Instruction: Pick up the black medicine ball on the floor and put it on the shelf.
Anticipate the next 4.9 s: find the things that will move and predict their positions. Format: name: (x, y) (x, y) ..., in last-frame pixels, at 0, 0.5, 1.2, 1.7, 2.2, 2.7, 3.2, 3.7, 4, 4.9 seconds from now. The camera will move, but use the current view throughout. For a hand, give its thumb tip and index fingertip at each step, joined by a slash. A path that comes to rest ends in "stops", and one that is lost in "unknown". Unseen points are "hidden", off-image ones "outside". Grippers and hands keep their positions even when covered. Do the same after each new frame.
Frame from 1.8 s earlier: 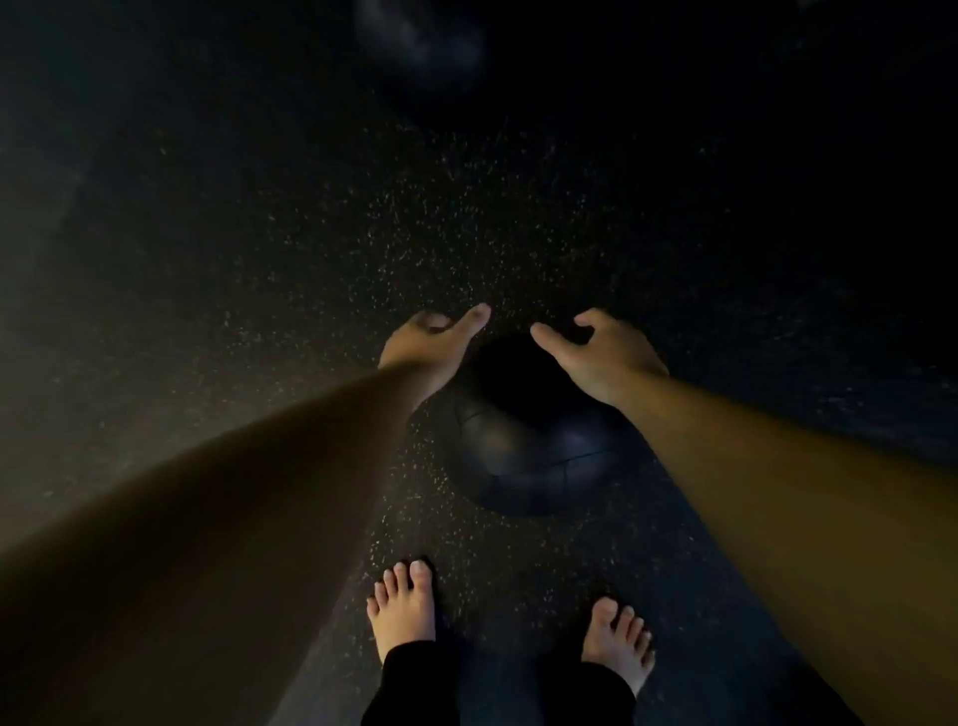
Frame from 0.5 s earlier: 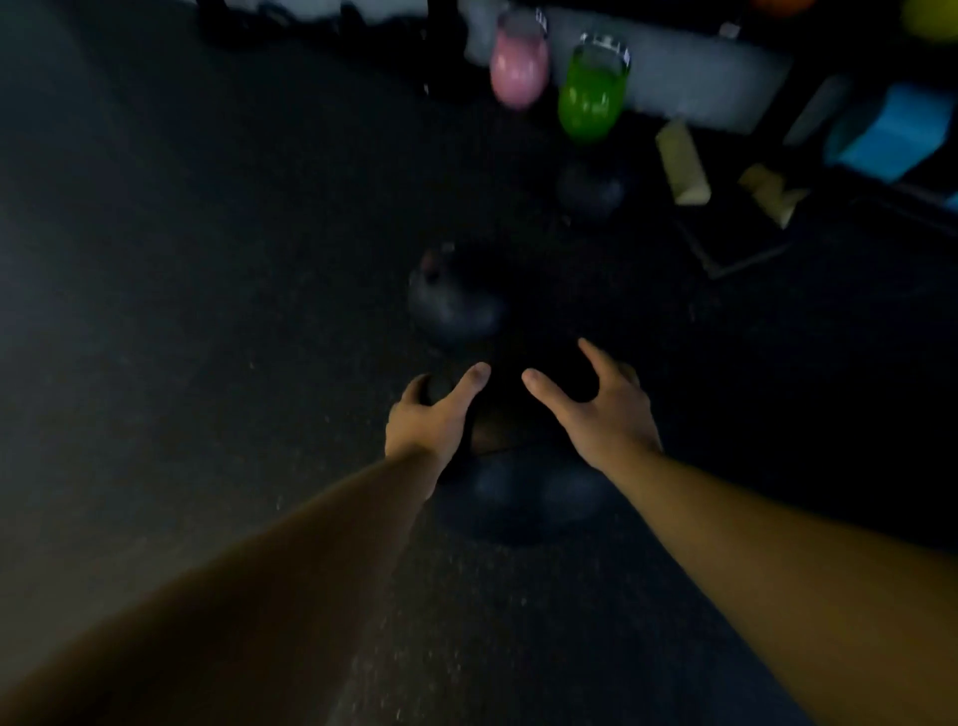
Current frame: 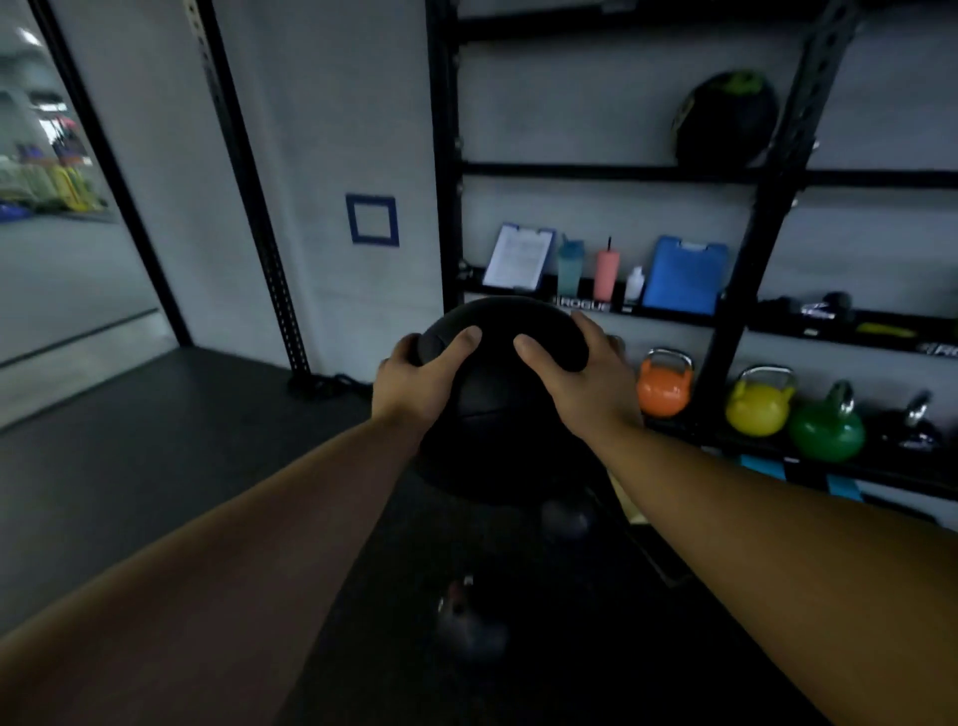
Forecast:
plain black medicine ball: (504, 400) (597, 181) (574, 103) (570, 101) (532, 114) (503, 137) stops
left hand: (473, 329)/(451, 346) (599, 32)/(544, 86) (566, 31)/(543, 53) (562, 51)/(541, 62) (525, 77)/(499, 83) (500, 111)/(486, 99) (492, 116)/(475, 106) (534, 126)/(520, 126) (545, 113)/(530, 114) (487, 184)/(458, 189)
right hand: (521, 338)/(568, 308) (657, 49)/(710, 41) (598, 31)/(630, 22) (587, 51)/(608, 39) (541, 79)/(561, 68) (498, 94)/(500, 95) (491, 110)/(494, 99) (547, 113)/(549, 109) (580, 107)/(583, 105) (497, 182)/(502, 189)

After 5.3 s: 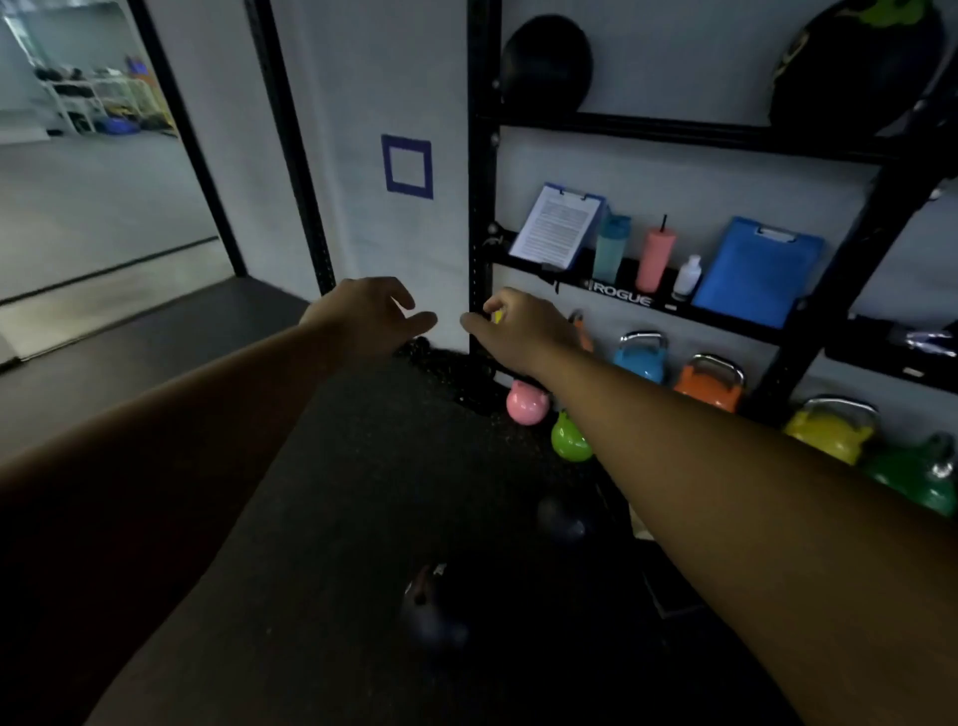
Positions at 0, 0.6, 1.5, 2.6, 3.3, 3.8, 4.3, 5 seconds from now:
black 2KG medicine ball with red laces: (448, 606) (448, 606) (442, 611) (427, 353) outside (606, 5) (618, 46) (622, 60)
left hand: (442, 319)/(417, 314) (432, 405)/(419, 406) (394, 680)/(385, 675) (418, 322)/(410, 334) outside outside (621, 7)/(607, 0) (626, 27)/(623, 16)
right hand: (464, 317)/(485, 314) (436, 399)/(462, 408) (437, 568)/(465, 566) (434, 328)/(472, 319) outside outside (631, 8)/outside (640, 24)/(664, 14)

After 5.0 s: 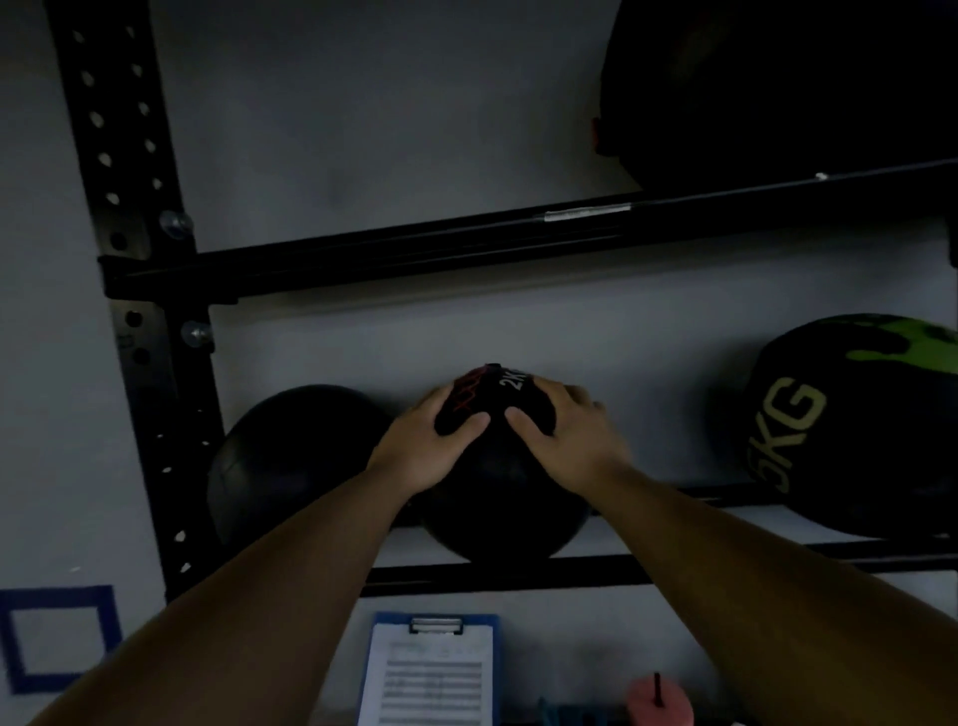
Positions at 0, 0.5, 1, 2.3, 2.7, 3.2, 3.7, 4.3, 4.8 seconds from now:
black 2KG medicine ball with red laces: (501, 467) (492, 450) stops
left hand: (492, 415)/(464, 384) (792, 505)/(707, 488) unknown
right hand: (516, 404)/(539, 375) (873, 465)/(860, 448) unknown

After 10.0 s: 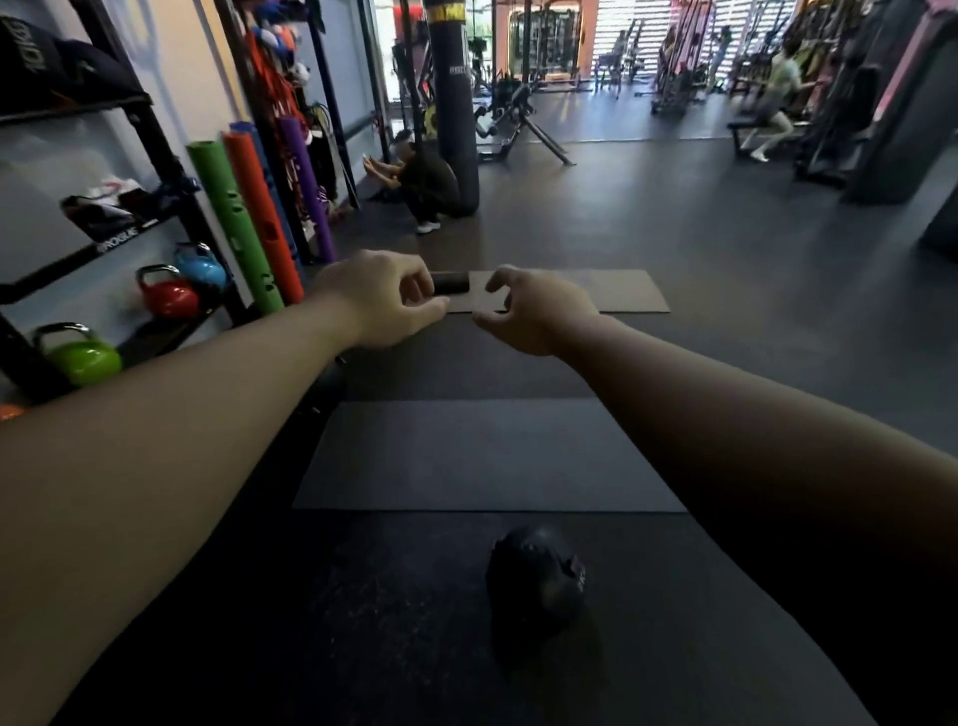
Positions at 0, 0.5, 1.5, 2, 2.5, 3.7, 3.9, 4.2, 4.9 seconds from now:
black 2KG medicine ball with purple tabs: (536, 576) (536, 576) (536, 556) (538, 570) (483, 516) outside outside outside outside
left hand: (460, 303)/(441, 298) (561, 340)/(541, 341) (514, 521)/(494, 532) unknown
right hand: (476, 313)/(496, 286) (566, 347)/(573, 334) (531, 519)/(540, 508) (530, 528)/(543, 519) (480, 478)/(485, 467) outside outside outside outside

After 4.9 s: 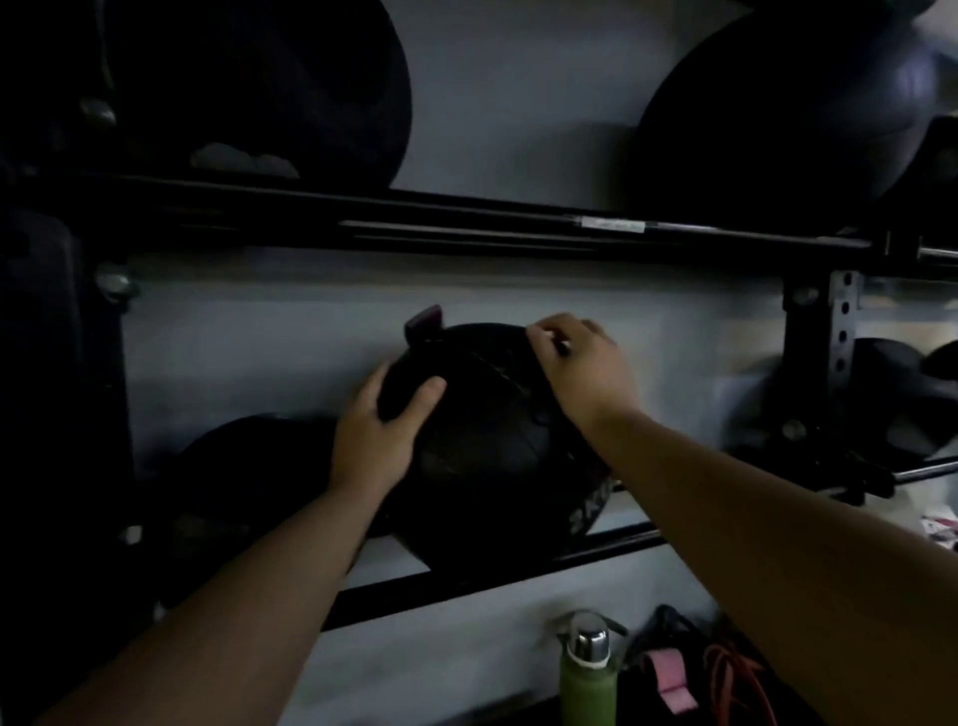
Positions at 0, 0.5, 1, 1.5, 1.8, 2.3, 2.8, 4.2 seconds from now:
black 2KG medicine ball with purple tabs: (494, 449) (482, 473) (482, 473) hidden hidden hidden hidden hidden
left hand: (439, 378)/(403, 360) (432, 415)/(427, 411) outside unknown
right hand: (531, 328)/(532, 329) (606, 397)/(621, 365) unknown

